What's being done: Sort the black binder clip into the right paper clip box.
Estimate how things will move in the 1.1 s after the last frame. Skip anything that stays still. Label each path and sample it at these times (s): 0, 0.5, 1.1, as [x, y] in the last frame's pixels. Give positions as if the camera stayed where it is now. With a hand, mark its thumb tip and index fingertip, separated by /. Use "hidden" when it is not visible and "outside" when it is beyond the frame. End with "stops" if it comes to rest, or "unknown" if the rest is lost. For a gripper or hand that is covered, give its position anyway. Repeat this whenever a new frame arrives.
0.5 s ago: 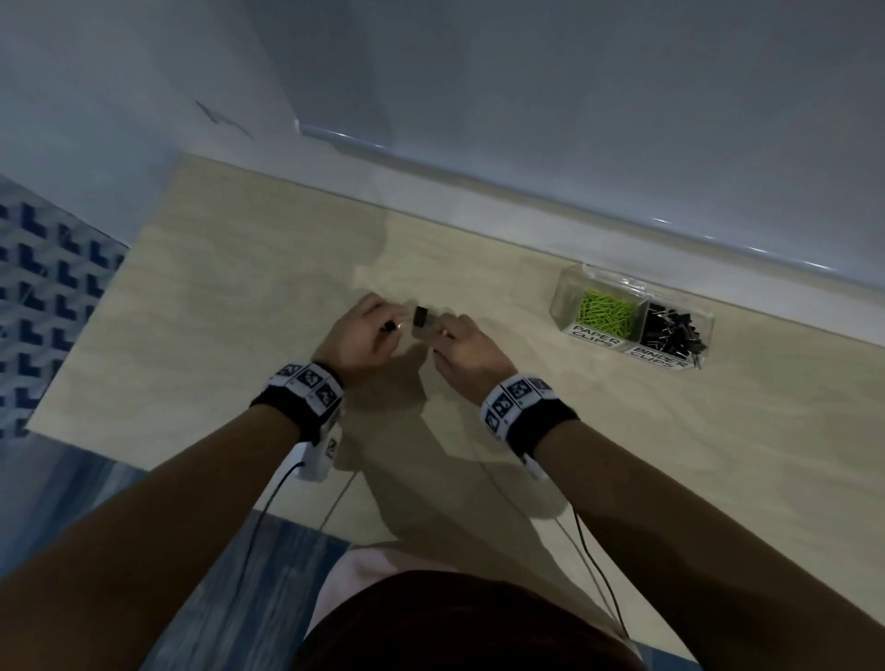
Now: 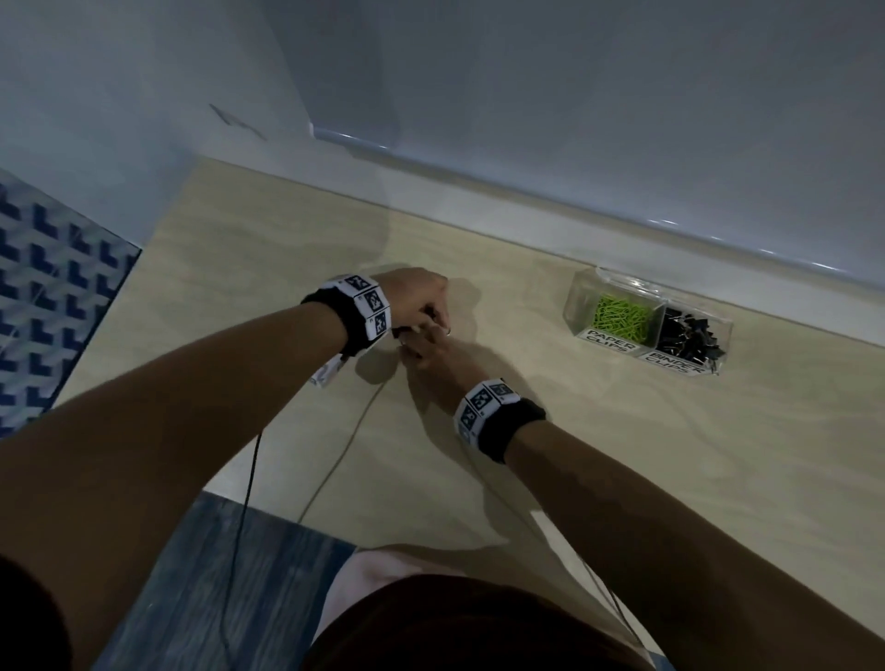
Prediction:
black binder clip: [431, 315] [423, 337] [487, 368]
black binder clip: [472, 363] [515, 406] [554, 432]
left hand: [434, 326]/[441, 321] [424, 344]/[425, 333] [488, 378]/[494, 369]
right hand: [427, 387]/[423, 366] [526, 419]/[516, 422] [538, 449]/[540, 433]

